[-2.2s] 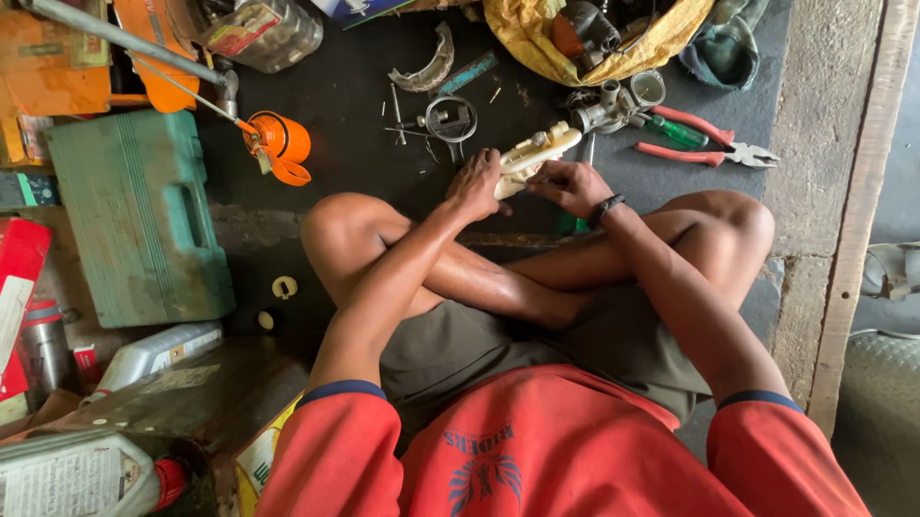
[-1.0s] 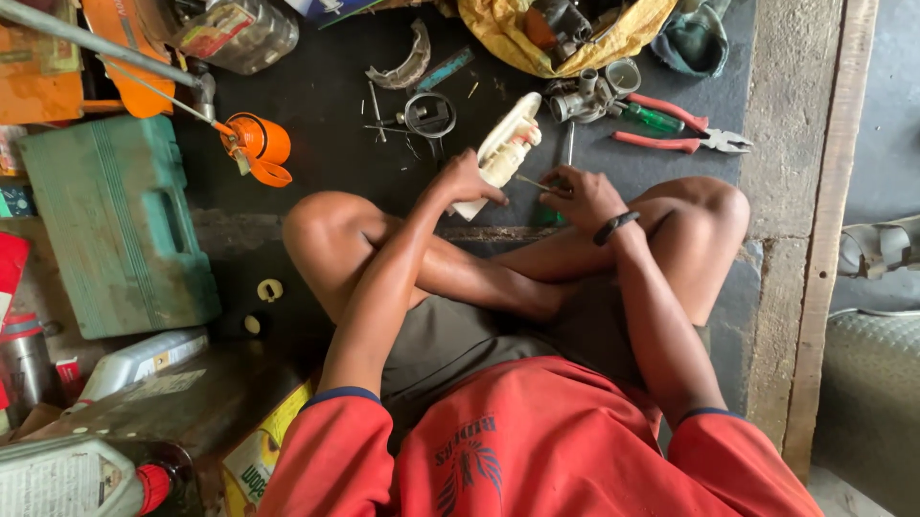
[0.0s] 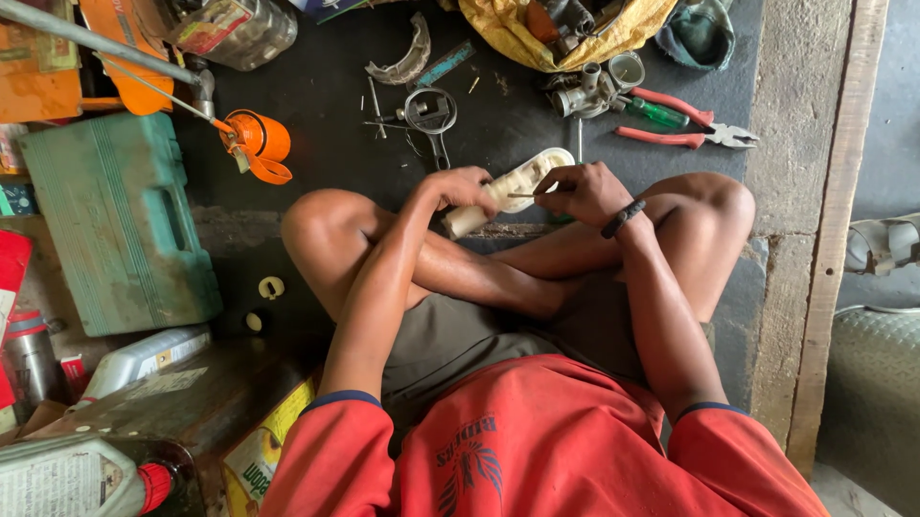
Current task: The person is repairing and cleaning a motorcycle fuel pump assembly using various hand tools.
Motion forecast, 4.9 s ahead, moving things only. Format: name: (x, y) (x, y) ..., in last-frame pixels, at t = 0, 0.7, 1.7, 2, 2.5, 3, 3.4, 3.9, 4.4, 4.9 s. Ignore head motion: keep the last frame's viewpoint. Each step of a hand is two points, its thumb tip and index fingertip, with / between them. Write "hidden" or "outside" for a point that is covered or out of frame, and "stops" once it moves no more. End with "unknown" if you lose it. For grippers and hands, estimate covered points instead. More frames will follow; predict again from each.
white plastic fuel pump assembly: (513, 188) (521, 170) (522, 166) (521, 167) (525, 166) (522, 166) (522, 166) (518, 164) (522, 146) (528, 147)
small thin screwdriver: (535, 194) (540, 179) (539, 173) (537, 172) (539, 175) (535, 175) (533, 172) (530, 166) stops
left hand: (490, 216)/(492, 192) (480, 178)/(485, 160) (498, 197)/(483, 167) (489, 195)/(480, 181) (481, 186)/(481, 186) (481, 184)/(482, 178) (480, 179)/(482, 172) (490, 187)/(490, 164) (499, 181)/(485, 147) (517, 182)/(493, 153)
right hand: (542, 199)/(540, 192) (545, 191)/(545, 175) (542, 180)/(545, 175) (542, 180)/(544, 176) (542, 178)/(543, 181) (535, 178)/(536, 179) (535, 180)/(536, 177) (533, 175)/(536, 162) (526, 170)/(526, 183) (531, 162)/(536, 167)

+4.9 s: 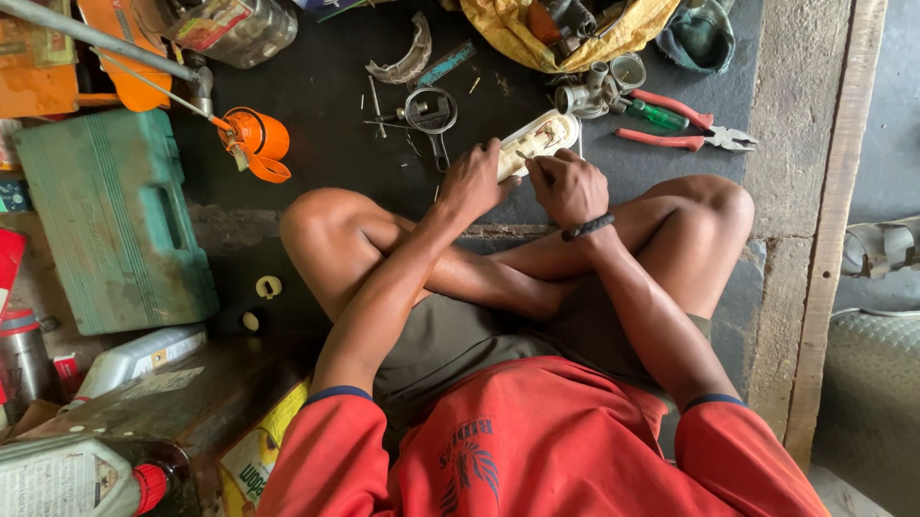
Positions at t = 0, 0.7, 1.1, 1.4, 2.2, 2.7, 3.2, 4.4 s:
white plastic fuel pump assembly: (529, 146) (515, 145) (514, 148) (513, 148) (514, 142) (512, 138) (523, 142) (494, 150)
small thin screwdriver: (529, 164) (555, 145) (544, 153) (545, 151) (543, 151) (546, 143) (557, 143) (539, 154)
left hand: (518, 182)/(494, 153) (515, 160)/(479, 144) (495, 131)/(480, 157) (496, 131)/(483, 150) (503, 155)/(486, 136) (483, 161)/(497, 126) (497, 154)/(521, 147) (496, 119)/(488, 99)
right hand: (532, 162)/(537, 167) (543, 161)/(551, 140) (538, 163)/(542, 141) (537, 162)/(547, 145) (532, 164)/(545, 146) (539, 160)/(550, 138) (535, 159)/(554, 135) (525, 154)/(534, 162)

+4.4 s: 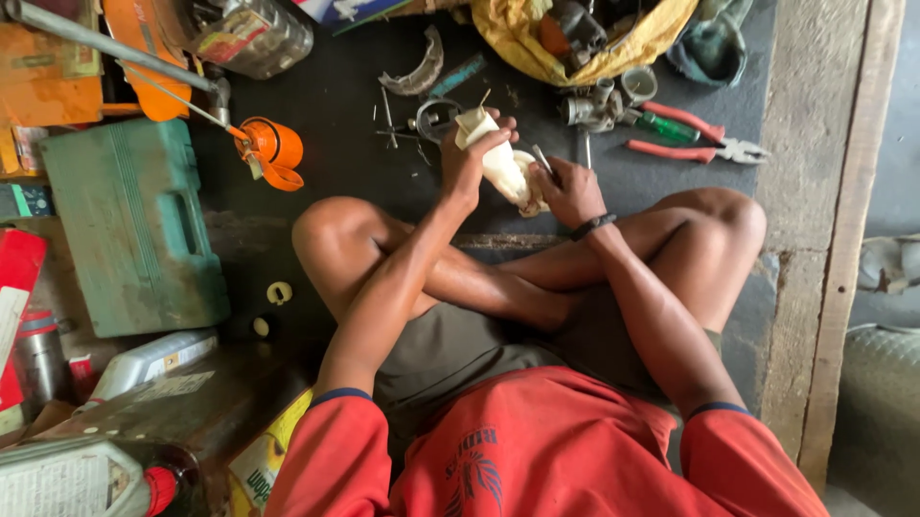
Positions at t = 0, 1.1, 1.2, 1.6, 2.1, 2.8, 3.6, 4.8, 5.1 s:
white plastic fuel pump assembly: (502, 164) (485, 158) (485, 157) (487, 158) (494, 158) (498, 162) (485, 155) stops
small thin screwdriver: (546, 167) (534, 189) stops
left hand: (504, 134)/(496, 114) (434, 110)/(456, 117) (432, 110)/(455, 117) (452, 111)/(468, 116) (469, 114)/(482, 122) (475, 117)/(489, 130) (454, 109)/(468, 116) (457, 97)/(472, 113) (472, 96)/(488, 116)
right hand: (532, 167)/(542, 175) (530, 199)/(527, 168) (530, 200)/(521, 173) (540, 198)/(525, 179) (545, 192)/(532, 182) (551, 186)/(534, 181) (539, 191)/(524, 178) (522, 189)/(516, 174) (532, 195)/(524, 173)

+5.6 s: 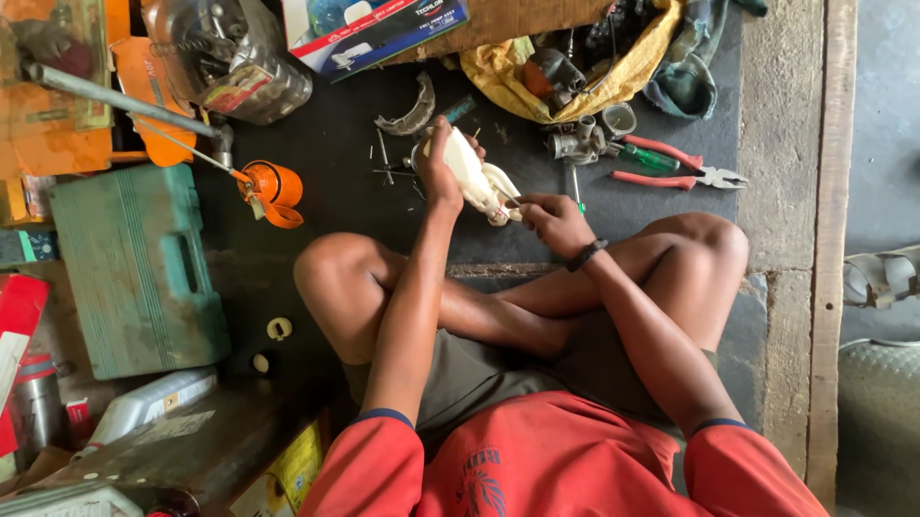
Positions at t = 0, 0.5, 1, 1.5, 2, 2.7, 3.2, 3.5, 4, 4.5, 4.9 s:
white plastic fuel pump assembly: (476, 178) (481, 186) (489, 192) (484, 189) stops
small thin screwdriver: (519, 204) (527, 172) (544, 165) (512, 221) (514, 214) (510, 219) (511, 212) stops
left hand: (439, 120)/(454, 132) (446, 129)/(472, 151) (469, 128)/(470, 139) (476, 134)/(456, 141) (470, 133)/(452, 143) (468, 135)/(449, 143) (473, 138)/(455, 140) (475, 141)/(457, 142) (466, 140)/(447, 141) stops
right hand: (526, 207)/(510, 204) (498, 234)/(529, 194) (502, 204)/(538, 181) (511, 236)/(512, 210) (510, 219)/(507, 204) (505, 221)/(503, 204) (511, 217)/(504, 201) (516, 211)/(508, 201) (499, 213)/(504, 202) (505, 212)/(504, 203) (506, 204)/(509, 208)

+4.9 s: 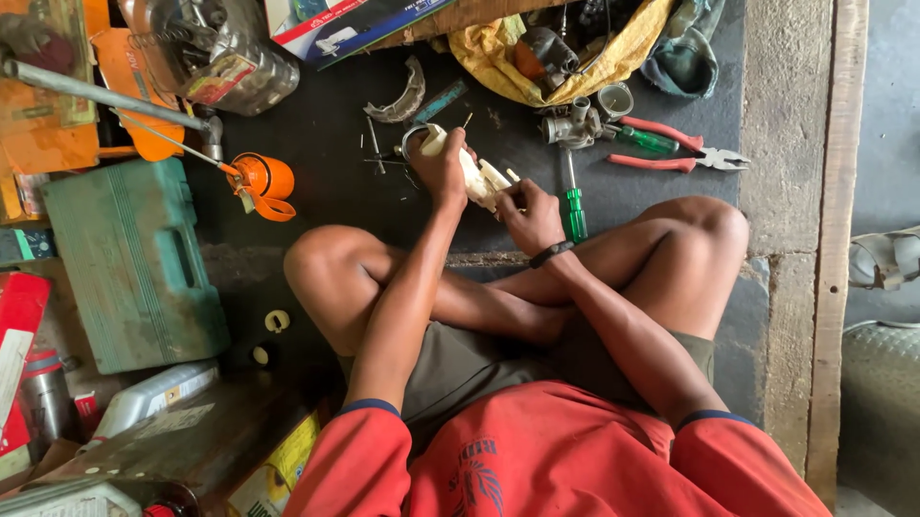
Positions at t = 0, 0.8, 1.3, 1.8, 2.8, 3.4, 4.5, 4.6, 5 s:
white plastic fuel pump assembly: (477, 177) (476, 178) (477, 179) (474, 178) (472, 176) (465, 163) (468, 164) (468, 164) (483, 164)
small thin screwdriver: (509, 197) (503, 200) (502, 198) (502, 198) (503, 194) (504, 187) (508, 188) (509, 188) (516, 158)
left hand: (459, 129)/(443, 133) (449, 132)/(435, 135) (449, 131)/(431, 135) (446, 133)/(429, 135) (435, 126)/(441, 138) (414, 115)/(422, 126) (453, 125)/(431, 124) (452, 123)/(427, 124) (464, 124)/(447, 111)
right hand: (502, 192)/(506, 196) (505, 197)/(505, 201) (505, 194)/(515, 212) (505, 190)/(507, 207) (505, 184)/(506, 205) (511, 187)/(513, 197) (503, 190)/(502, 182) (503, 189)/(503, 181) (523, 166)/(524, 160)

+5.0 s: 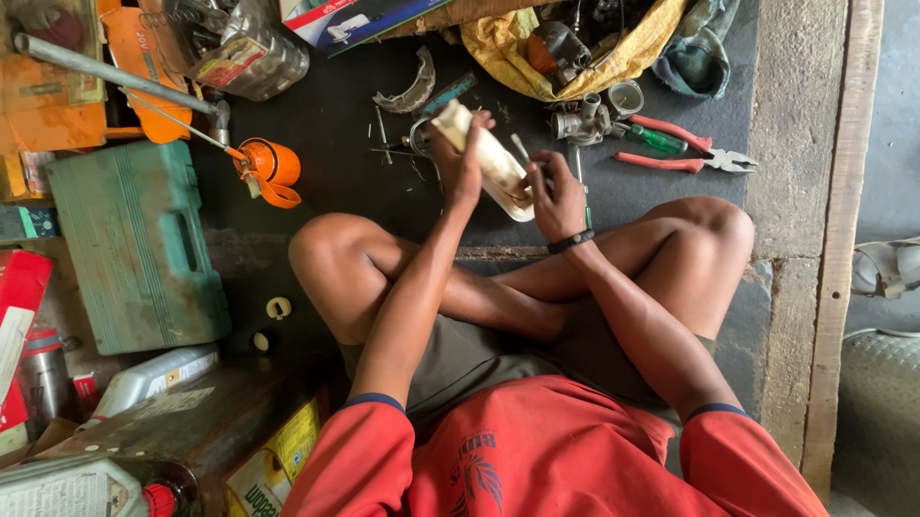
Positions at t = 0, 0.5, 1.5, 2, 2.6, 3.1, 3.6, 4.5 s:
white plastic fuel pump assembly: (492, 161) (514, 170) (495, 166) stops
small thin screwdriver: (525, 155) (539, 153) (522, 184) (522, 185) (521, 190) (522, 188) (521, 191) (526, 169)
left hand: (473, 119)/(457, 106) (512, 136)/(500, 120) (480, 123)/(486, 129) (481, 122)/(491, 126) (489, 125)/(484, 132) (493, 128)/(490, 134) (489, 125)/(479, 132) (491, 128)/(478, 133)
right hand: (532, 164)/(533, 157) (542, 165)/(544, 158) (529, 189)/(528, 180) (528, 188)/(526, 181) (525, 191)/(525, 187) (525, 191)/(523, 187) (517, 190)/(519, 186) (528, 174)/(525, 170)

